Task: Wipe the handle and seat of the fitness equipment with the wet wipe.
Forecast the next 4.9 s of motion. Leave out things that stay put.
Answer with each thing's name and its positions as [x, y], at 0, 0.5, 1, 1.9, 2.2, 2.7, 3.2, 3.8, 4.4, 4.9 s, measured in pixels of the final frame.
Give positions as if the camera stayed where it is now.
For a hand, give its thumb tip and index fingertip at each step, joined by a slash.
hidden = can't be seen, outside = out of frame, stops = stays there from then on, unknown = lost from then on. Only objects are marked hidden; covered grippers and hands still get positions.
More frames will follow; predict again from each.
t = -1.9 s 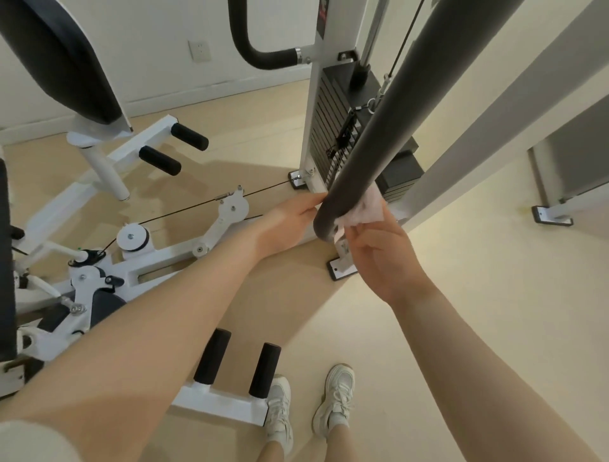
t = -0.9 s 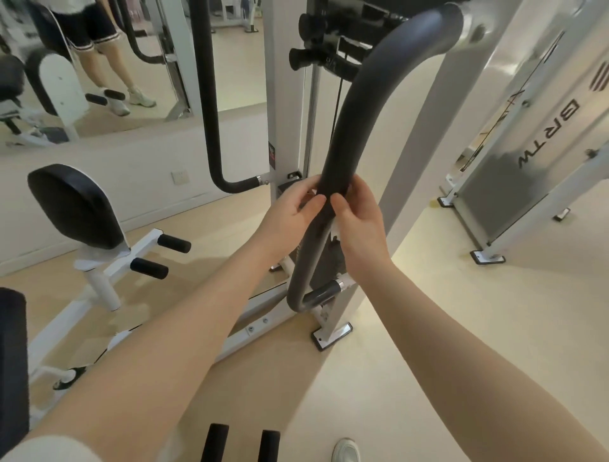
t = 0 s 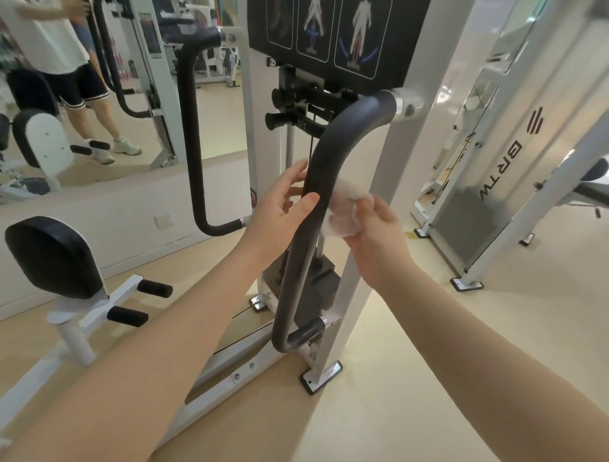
white wet wipe: [344, 209] [341, 119] [332, 132] [286, 229] [284, 254] [264, 306] [272, 333] [343, 281] [305, 260] [314, 268]
left hand: [315, 190]/[309, 158] [327, 180]/[323, 147] [320, 197]/[305, 171] [286, 298]/[288, 285] [260, 323]/[266, 310] [264, 295]/[274, 290] [262, 318]/[259, 322] [277, 292]/[274, 280] [283, 299]/[287, 285] [272, 313]/[283, 303]
right hand: [359, 196]/[344, 195] [331, 147]/[322, 135] [324, 152]/[317, 158] [298, 266]/[299, 261] [287, 290]/[275, 273] [278, 304]/[269, 305] [284, 311]/[282, 321] [351, 273]/[343, 277] [290, 268]/[294, 261] [308, 276]/[300, 276]

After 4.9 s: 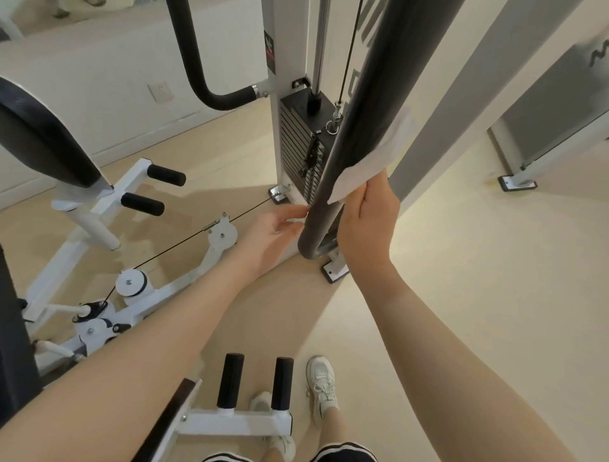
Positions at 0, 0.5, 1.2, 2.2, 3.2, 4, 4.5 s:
white wet wipe: [373, 162] [378, 206] [359, 186] [329, 240] [309, 201] [325, 268] [314, 255]
left hand: [301, 222]/[316, 209] [301, 223]/[318, 209] [289, 240]/[296, 207] [308, 249]/[309, 224] [280, 268]/[288, 247] [268, 272]/[275, 251] [296, 254]/[301, 230]
right hand: [362, 174]/[348, 174] [387, 195]/[386, 201] [352, 214]/[339, 212] [328, 254]/[325, 261] [326, 207]/[316, 197] [341, 268]/[334, 268] [321, 250]/[310, 243]

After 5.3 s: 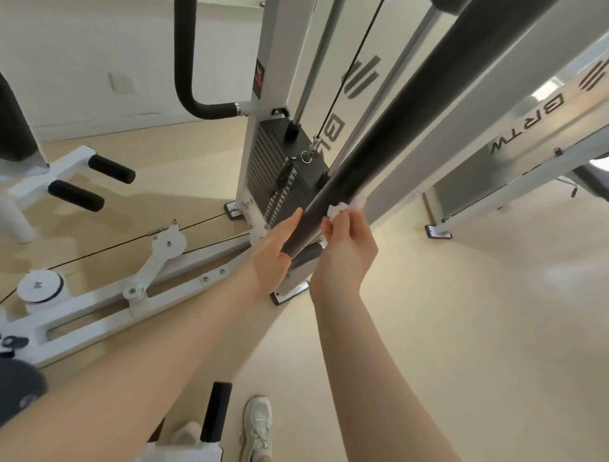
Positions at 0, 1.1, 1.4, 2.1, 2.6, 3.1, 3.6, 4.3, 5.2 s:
white wet wipe: [344, 207] [275, 241] [278, 240] [326, 253] [309, 265] [289, 278] [226, 191] [184, 98] [228, 94]
left hand: [284, 251]/[298, 208] [219, 283]/[232, 260] [233, 278]/[241, 262] [287, 265]/[281, 234] [291, 258]/[285, 235] [262, 240]/[264, 227] [219, 147]/[230, 163] [178, 68]/[179, 71] [190, 91]/[174, 74]
right hand: [339, 217]/[328, 221] [265, 268]/[265, 260] [271, 266]/[265, 257] [338, 255]/[327, 251] [291, 266]/[280, 269] [290, 272]/[275, 267] [226, 183]/[218, 180] [194, 87]/[191, 97] [234, 95]/[232, 90]

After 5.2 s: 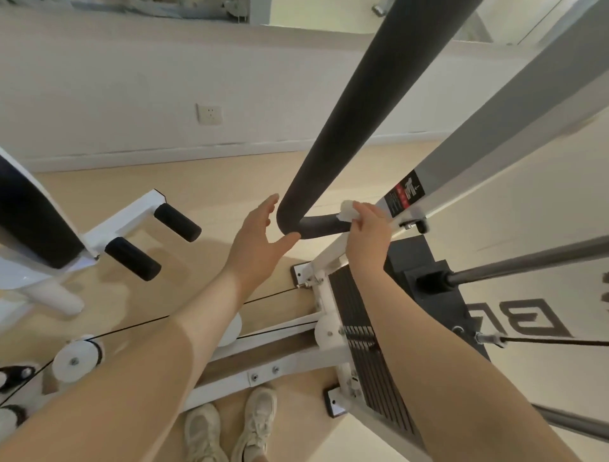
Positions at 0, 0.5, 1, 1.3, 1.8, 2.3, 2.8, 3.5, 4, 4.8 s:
white wet wipe: [349, 211] [333, 218] [313, 228] [299, 235] [329, 237] [325, 237] [356, 170] [259, 195] [278, 201] [317, 139]
left hand: [298, 228]/[278, 191] [296, 223]/[291, 194] [296, 225]/[296, 197] [295, 225]/[295, 199] [295, 223]/[293, 195] [295, 227]/[292, 196] [276, 222]/[284, 179] [229, 242]/[236, 198] [220, 262]/[225, 222] [306, 188]/[309, 162]
right hand: [359, 217]/[355, 203] [343, 231]/[338, 203] [343, 230]/[336, 214] [303, 237]/[296, 213] [328, 241]/[328, 241] [325, 233]/[327, 230] [350, 160]/[350, 141] [271, 230]/[261, 196] [289, 247]/[281, 232] [330, 208]/[313, 184]

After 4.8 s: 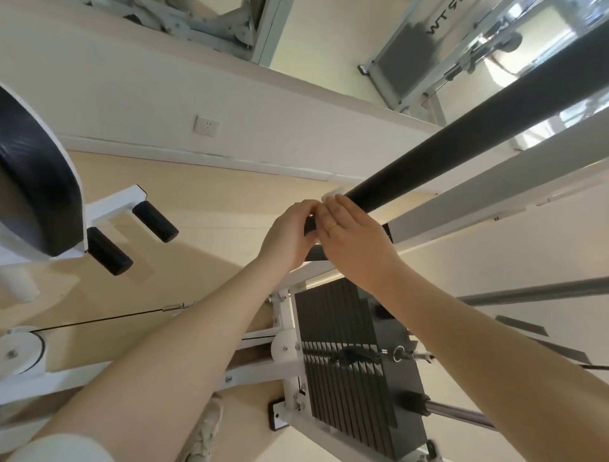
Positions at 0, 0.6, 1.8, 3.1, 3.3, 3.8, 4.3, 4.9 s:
white wet wipe: [333, 195] [452, 125] [602, 41] outside outside outside outside outside
left hand: [319, 228]/[323, 209] [423, 178]/[429, 137] [514, 127]/[530, 63] outside outside outside [534, 113]/[580, 66] [549, 94]/[578, 74]
right hand: [334, 245]/[324, 226] [489, 124]/[461, 119] [587, 60]/[566, 87] outside outside outside [608, 7]/outside outside

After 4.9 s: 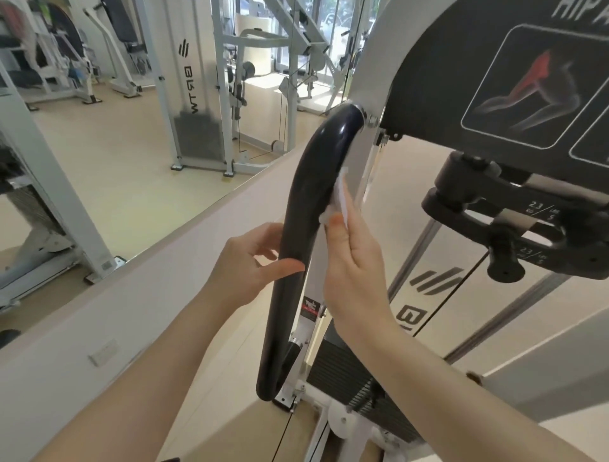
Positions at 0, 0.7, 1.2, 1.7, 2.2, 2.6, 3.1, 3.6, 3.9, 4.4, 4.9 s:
white wet wipe: [337, 198] [299, 313] [297, 324] [295, 334] [318, 253] [349, 287] [426, 274] [515, 67] [443, 62] [456, 35] [510, 91]
left hand: [301, 258]/[302, 235] [283, 281]/[281, 256] [276, 343]/[280, 314] [275, 348]/[276, 315] [294, 280]/[289, 247] [321, 277]/[290, 230] [419, 272]/[421, 268] [428, 167]/[451, 97] [390, 120]/[402, 54] [360, 122]/[367, 101] [438, 161]/[453, 72]
right hand: [331, 203]/[331, 160] [291, 299]/[272, 297] [286, 331]/[272, 321] [288, 325]/[276, 332] [321, 240]/[293, 258] [371, 261]/[354, 261] [420, 280]/[410, 257] [499, 118]/[500, 53] [404, 128]/[418, 63] [392, 112]/[411, 36] [442, 150]/[462, 77]

